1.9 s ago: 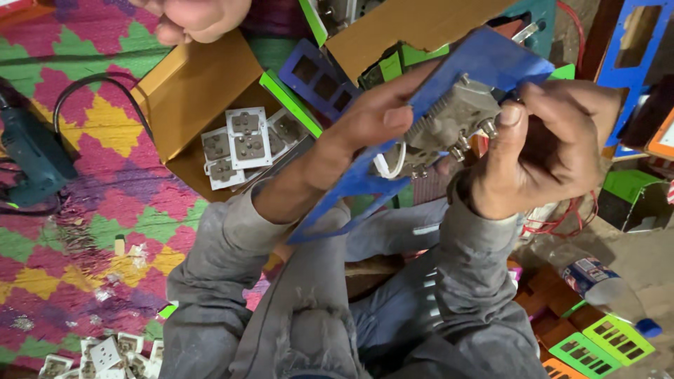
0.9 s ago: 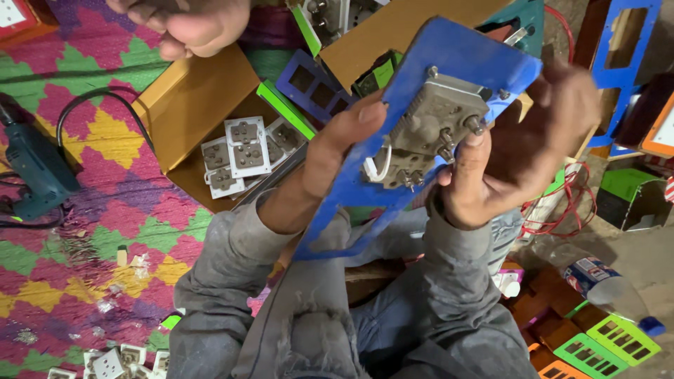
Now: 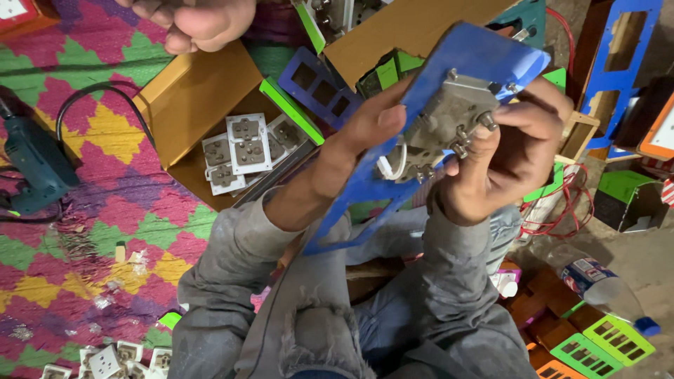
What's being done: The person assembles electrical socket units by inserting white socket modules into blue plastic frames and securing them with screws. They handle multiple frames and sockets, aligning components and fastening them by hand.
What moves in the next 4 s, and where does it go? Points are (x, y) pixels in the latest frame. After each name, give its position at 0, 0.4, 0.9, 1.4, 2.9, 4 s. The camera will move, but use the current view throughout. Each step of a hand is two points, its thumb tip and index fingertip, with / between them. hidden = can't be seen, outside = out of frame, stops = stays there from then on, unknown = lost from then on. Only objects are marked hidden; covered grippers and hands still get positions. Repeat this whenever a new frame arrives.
blue plastic frame: (421, 142) (449, 123) (371, 164) (310, 173) (340, 171) (341, 167)
white socket module: (442, 128) (463, 72) (355, 138) (279, 153) (322, 154) (321, 144)
left hand: (396, 115)/(451, 78) (427, 105)/(391, 18) (376, 170)/(376, 141) (301, 176)/(294, 160) (352, 176)/(337, 140) (346, 166)/(343, 142)
right hand: (482, 119)/(514, 98) (457, 153)/(493, 99) (460, 159)/(456, 158) (385, 159)/(388, 150) (398, 177)/(391, 175) (386, 168)/(387, 159)

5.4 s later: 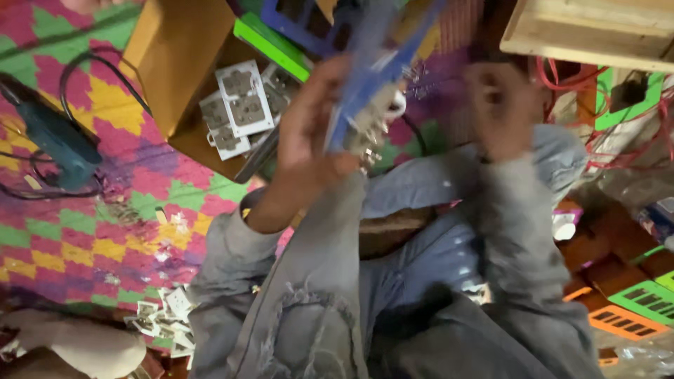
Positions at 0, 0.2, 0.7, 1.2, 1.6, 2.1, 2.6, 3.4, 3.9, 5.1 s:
blue plastic frame: (379, 58) (333, 49) (335, 45) (350, 49) (356, 54) (363, 56) (365, 58) (349, 53) (350, 52) (475, 124)
white socket module: (374, 116) (348, 106) (348, 106) (357, 110) (359, 115) (361, 119) (363, 121) (355, 117) (353, 117) (408, 134)
left hand: (351, 169)/(363, 66) (282, 101)/(354, 53) (280, 74)/(356, 45) (301, 80)/(366, 62) (304, 82)/(375, 73) (309, 84)/(377, 79) (315, 89)/(373, 82) (297, 82)/(364, 69) (296, 83)/(375, 78) (423, 180)/(412, 87)
right hand: (476, 85)/(475, 77) (432, 80)/(437, 70) (430, 75)/(439, 67) (442, 73)/(455, 65) (406, 78)/(414, 63) (393, 76)/(398, 59) (385, 73)/(404, 51) (387, 92)/(390, 64) (385, 87)/(403, 67) (504, 135)/(491, 106)

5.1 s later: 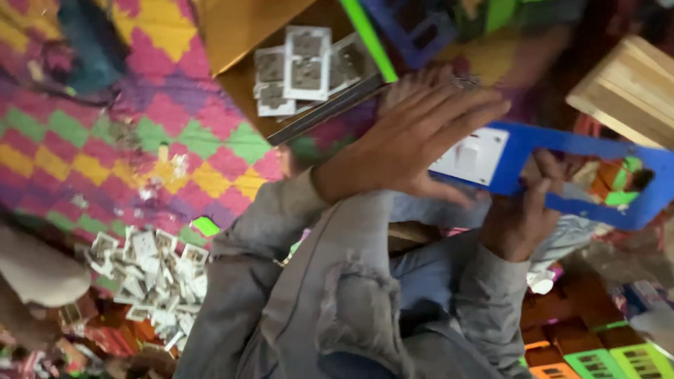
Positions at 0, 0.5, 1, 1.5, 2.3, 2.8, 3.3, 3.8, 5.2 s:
blue plastic frame: (527, 163) (464, 138) (479, 136) (527, 143) (448, 138) (444, 141) (445, 145) (441, 145) (446, 162)
white socket module: (458, 153) (427, 132) hidden hidden (412, 134) (411, 137) (410, 142) (399, 140) (407, 158)
white socket module: (307, 63) (307, 63) (309, 61) (470, 137) (517, 159) (479, 152) (484, 155) (489, 155) (485, 176)
left hand: (464, 199)/(490, 110) (450, 136)/(438, 81) (419, 129)/(414, 80) (428, 122)/(439, 71) (434, 142)/(416, 104) (435, 146)/(419, 101) (434, 149)/(413, 111) (425, 147)/(407, 114) (432, 163)/(398, 140)
right hand: (546, 182)/(537, 152) (433, 176)/(433, 188) (313, 85)/(294, 34) (477, 152)/(478, 128) (510, 170)/(532, 137) (483, 148)/(493, 133) (469, 184)/(486, 131) (493, 176)/(539, 135) (467, 189)/(502, 152)

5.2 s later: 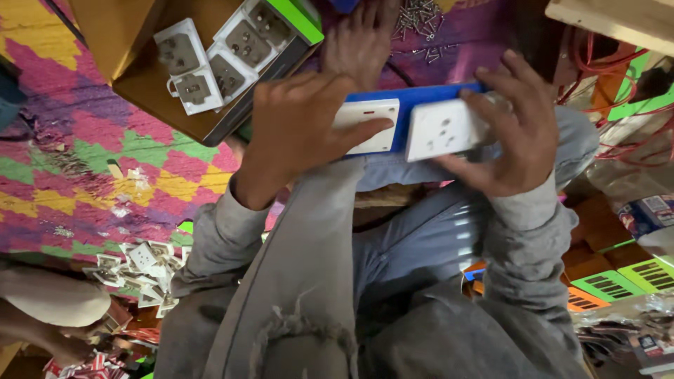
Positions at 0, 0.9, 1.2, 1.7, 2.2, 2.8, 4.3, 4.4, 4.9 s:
blue plastic frame: (402, 121) (366, 93) (371, 87) (366, 90) (368, 88) (368, 87) (395, 102) (404, 102) (358, 62)
white socket module: (356, 126) (318, 83) (317, 80) (315, 80) (317, 80) (316, 79) (333, 86) (326, 85) (363, 131)
white socket module: (453, 126) (416, 110) (414, 101) (409, 103) (403, 101) (402, 100) (446, 115) (462, 109) outside
left hand: (387, 126)/(340, 106) (374, 122)/(406, 75) (379, 118)/(404, 63) (385, 119)/(405, 67) (385, 110)/(403, 63) (384, 114)/(404, 61) (388, 131)/(408, 77) (391, 144)/(410, 69) (300, 72)/outside
right hand: (436, 145)/(469, 94) (405, 147)/(432, 82) (454, 54)/(458, 42) (441, 27)/(454, 22) (419, 88)/(421, 81) (409, 86)/(415, 84) (510, 81)/(537, 66) (635, 92)/(633, 73) (452, 38)/(457, 23)

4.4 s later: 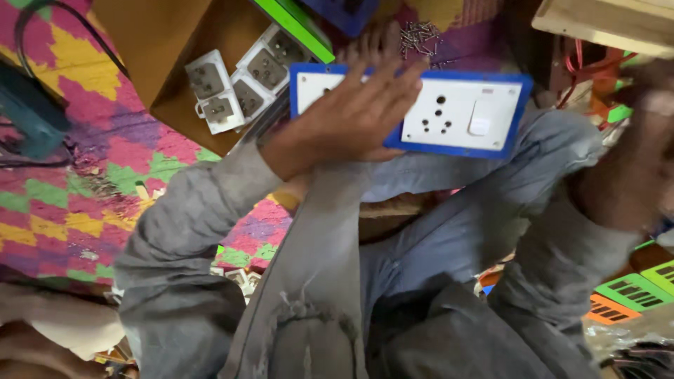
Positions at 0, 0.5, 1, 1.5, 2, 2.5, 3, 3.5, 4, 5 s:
blue plastic frame: (405, 111) (357, 66) (350, 78) (310, 69) (281, 74) (282, 71) (285, 70) (284, 71) (282, 73) (261, 92)
white socket module: (332, 99) (364, 128) (351, 139) (320, 128) (301, 124) (303, 122) (305, 121) (305, 122) (302, 123) (217, 147)
white socket module: (460, 114) (365, 2) (351, 12) (301, 14) (261, 22) (262, 20) (265, 19) (266, 20) (263, 22) (301, 43)
left hand: (396, 151)/(409, 79) (305, 74)/(376, 5) (291, 72)/(377, 32) (248, 56)/(331, 27) (234, 63)/(296, 43) (240, 68)/(289, 57) (243, 65)/(287, 57) (243, 67)/(288, 58) (240, 72)/(288, 54) (293, 131)/(221, 93)
right hand: (624, 86)/(621, 69) (448, 54)/(451, 40) (428, 58)/(434, 47) (420, 32)/(427, 28) (325, 58)/(328, 46) (300, 56)/(299, 44) (303, 55)/(305, 46) (297, 51)/(310, 45) (310, 80)/(309, 53) (363, 68)/(356, 31)

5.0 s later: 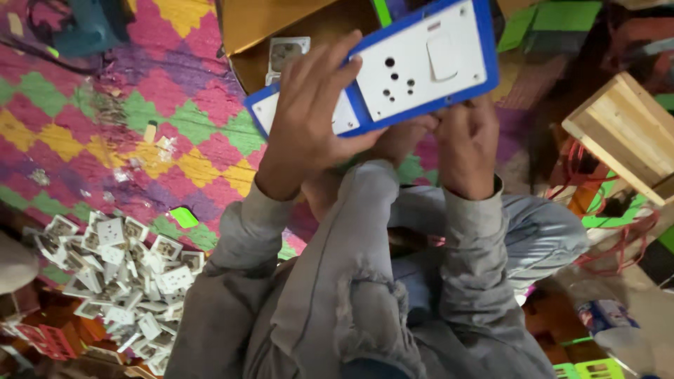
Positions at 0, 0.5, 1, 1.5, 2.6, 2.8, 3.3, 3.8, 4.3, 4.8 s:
blue plastic frame: (363, 84) (378, 131) (382, 127) (382, 126) (381, 127) (381, 128) (386, 126) (423, 111) (412, 94) (461, 102)
white socket module: (300, 114) (323, 123) (328, 121) (328, 121) (325, 123) (327, 125) (340, 123) (358, 115) (416, 153) (448, 155)
white socket module: (419, 61) (416, 138) (421, 132) (422, 131) (421, 129) (422, 131) (428, 129) (459, 107) (411, 30) (485, 52)
left hand: (374, 128)/(351, 67) (387, 162)/(433, 120) (383, 159)/(434, 119) (380, 161)/(435, 117) (383, 156)/(433, 115) (390, 159)/(434, 116) (410, 147)/(465, 112) (426, 150)/(482, 77) (395, 78)/(404, 25) (414, 85)/(443, 21)
right hand: (453, 102)/(454, 73) (439, 161)/(439, 160) (472, 130)/(481, 126) (480, 123)/(489, 121) (449, 123)/(468, 117) (450, 124)/(474, 120) (465, 115)/(486, 114) (505, 120)/(508, 121) (475, 119)/(482, 114) (535, 82)/(542, 73)

